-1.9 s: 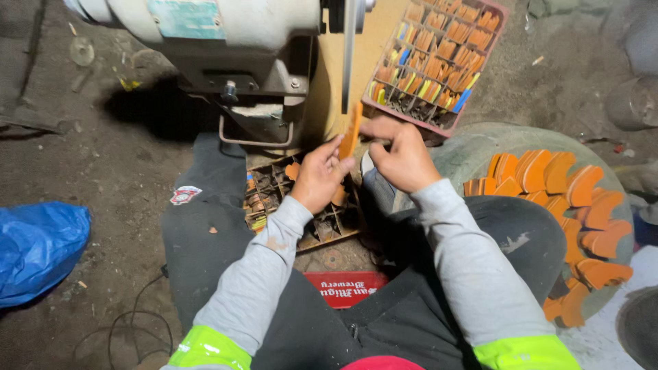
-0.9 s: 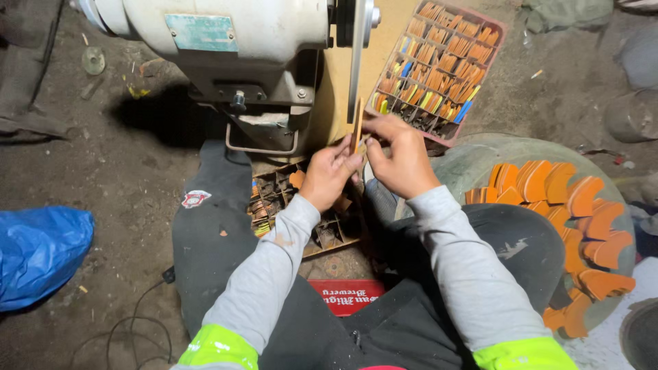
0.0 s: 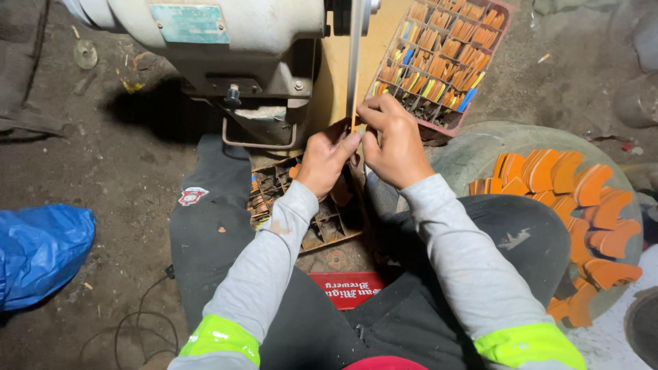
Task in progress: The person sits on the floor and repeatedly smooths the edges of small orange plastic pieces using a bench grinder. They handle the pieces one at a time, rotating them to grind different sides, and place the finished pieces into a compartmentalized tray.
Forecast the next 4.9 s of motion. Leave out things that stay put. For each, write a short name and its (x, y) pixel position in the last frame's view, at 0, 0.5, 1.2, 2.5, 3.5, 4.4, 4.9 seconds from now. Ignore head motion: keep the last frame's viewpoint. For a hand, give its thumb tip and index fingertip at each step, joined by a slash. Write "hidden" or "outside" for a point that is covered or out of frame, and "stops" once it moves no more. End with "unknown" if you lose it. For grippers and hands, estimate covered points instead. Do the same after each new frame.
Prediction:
curved orange plastic piece: (354, 119) (360, 158) (355, 109) (356, 119) (352, 123) (322, 161) (300, 175)
left hand: (358, 139)/(363, 132) (372, 191)/(355, 175) (361, 124)/(362, 136) (360, 138)/(358, 147) (357, 140)/(361, 143) (316, 159)/(306, 146) (303, 176)/(287, 168)
right hand: (372, 133)/(360, 111) (378, 162)/(374, 145) (379, 118)/(358, 92) (380, 126)/(366, 109) (376, 124)/(359, 109) (340, 170)/(340, 167) (357, 184)/(363, 175)

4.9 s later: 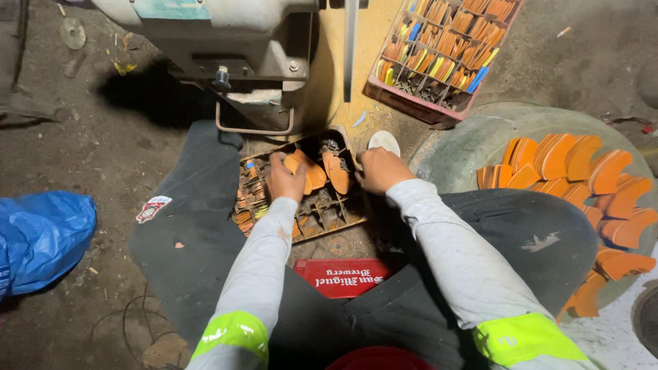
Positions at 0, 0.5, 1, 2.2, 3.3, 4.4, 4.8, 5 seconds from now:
curved orange plastic piece: (335, 172) (335, 172) (341, 164) (351, 114) (361, 124) (356, 112) (370, 130) (364, 150)
left hand: (302, 165)/(285, 156) (308, 157)/(286, 150) (312, 151)/(293, 138) (355, 145)/(355, 128) (357, 159)/(351, 135) (359, 142)/(359, 134) (363, 173)/(345, 153) (364, 166)/(350, 125)
right hand: (358, 175)/(365, 166) (342, 192)/(346, 174) (352, 158)/(356, 149) (381, 117)/(361, 94) (387, 129)/(371, 114) (382, 124)/(366, 98) (387, 142)/(379, 121) (388, 147)/(376, 124)

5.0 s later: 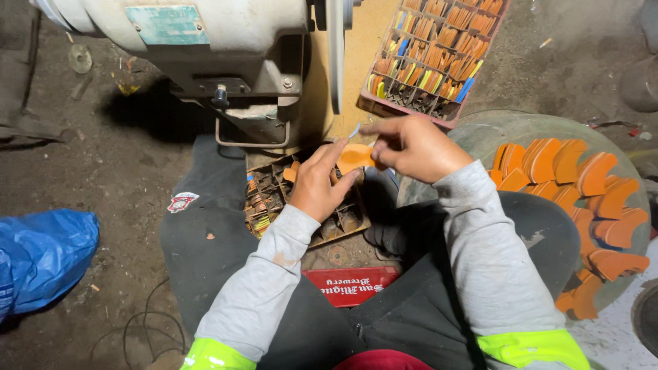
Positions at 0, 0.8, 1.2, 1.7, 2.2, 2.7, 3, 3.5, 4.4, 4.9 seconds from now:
curved orange plastic piece: (356, 157) (345, 129) (347, 115) (349, 135) (342, 128) (345, 132) (344, 125) (347, 156) (341, 132) (319, 173)
left hand: (357, 172)/(342, 135) (354, 147)/(353, 137) (353, 128)/(355, 134) (355, 157)/(355, 148) (353, 150)/(350, 138) (354, 159)/(352, 146) (351, 147)/(352, 142) (341, 172)/(321, 142) (350, 158)/(348, 140) (307, 187)/(310, 166)
right hand: (378, 154)/(366, 132) (375, 133)/(352, 118) (372, 117)/(355, 99) (378, 145)/(356, 131) (375, 141)/(346, 118) (369, 140)/(351, 127) (371, 127)/(349, 109) (362, 157)/(360, 154) (366, 138)/(344, 118) (335, 170)/(335, 157)

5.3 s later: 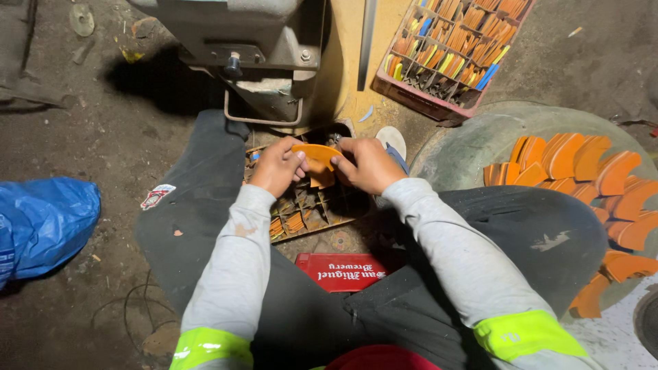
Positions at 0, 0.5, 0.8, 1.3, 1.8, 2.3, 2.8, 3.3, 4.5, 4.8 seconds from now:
stack of orange plastic pieces: (321, 177) (315, 161) (316, 163) (314, 165) (279, 154) (220, 165) (148, 198) (145, 241) (295, 189) (317, 179)
brown compartment crate: (308, 183) (308, 183) (308, 183) (308, 183) (308, 185) (312, 204) (308, 192) (313, 191) (309, 182) (309, 182)
left hand: (303, 154)/(307, 149) (318, 162)/(305, 152) (320, 164)/(315, 156) (320, 165)/(312, 161) (279, 148)/(282, 132) (217, 156)/(222, 138) (138, 193)/(142, 162) (141, 240)/(137, 205) (294, 184)/(296, 164) (312, 178)/(317, 159)
right hand: (336, 160)/(340, 156) (325, 176)/(341, 159) (326, 177)/(340, 157) (335, 164)/(346, 156) (365, 184)/(376, 178) (369, 218)/(381, 216) (375, 190)/(389, 182) (380, 191)/(391, 183) (353, 146)/(344, 141) (321, 197)/(326, 164)

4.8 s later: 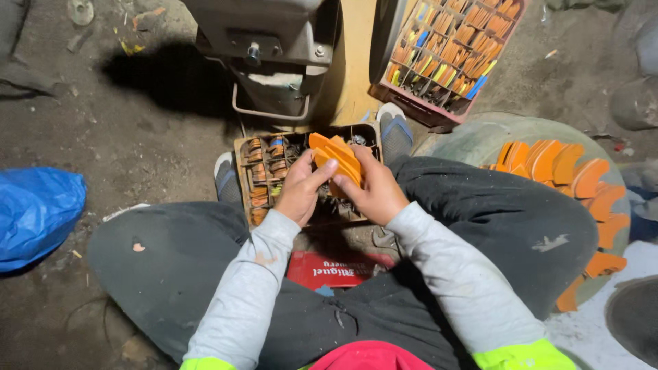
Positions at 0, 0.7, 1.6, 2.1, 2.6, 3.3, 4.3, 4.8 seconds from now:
stack of orange plastic pieces: (335, 161) (328, 170) (311, 183) (318, 169) (331, 159) hidden hidden hidden
curved orange plastic piece: (361, 165) (361, 165) (361, 165) (361, 165) (361, 165) (361, 165) (391, 108) (400, 72)
left hand: (328, 163)/(331, 147) (297, 145)/(310, 151) (287, 131)/(300, 155) (326, 151)/(330, 153) (272, 126)/(264, 115) (285, 130)/(282, 123) (385, 162)/(365, 128) (395, 110)/(397, 94)
right hand: (335, 182)/(340, 152) (330, 176)/(332, 161) (310, 208)/(328, 185) (312, 197)/(322, 173) (328, 178)/(339, 152) (313, 174)/(322, 155) (394, 133)/(399, 104) (408, 86)/(400, 59)

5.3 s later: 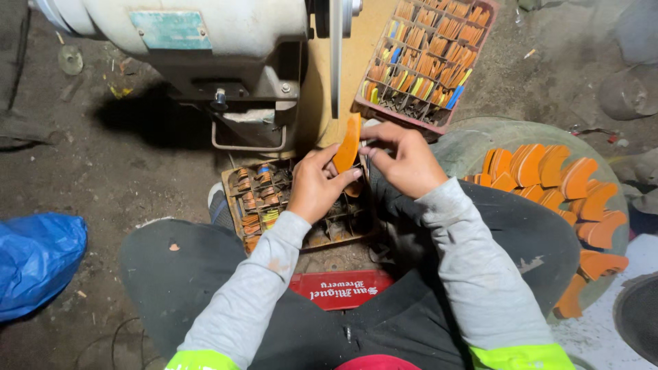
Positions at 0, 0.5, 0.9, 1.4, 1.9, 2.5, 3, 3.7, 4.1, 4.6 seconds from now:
curved orange plastic piece: (347, 144) (345, 112) (351, 142) (345, 148) (361, 155) (341, 121) (344, 130) (349, 130) (341, 129) (342, 127)
left hand: (354, 176)/(341, 149) (354, 142)/(353, 129) (360, 173)/(350, 147) (355, 178)/(348, 158) (356, 172)/(349, 153) (345, 141)/(349, 145) (353, 152)/(357, 158) (355, 159)/(355, 165) (348, 155)/(348, 161) (347, 149)/(347, 158)
right hand: (367, 153)/(356, 136) (370, 129)/(349, 97) (377, 151)/(358, 135) (357, 168)/(355, 147) (376, 145)/(374, 134) (365, 128)/(349, 110) (367, 137)/(352, 115) (371, 141)/(358, 123) (368, 140)/(346, 117) (364, 133)/(348, 112)

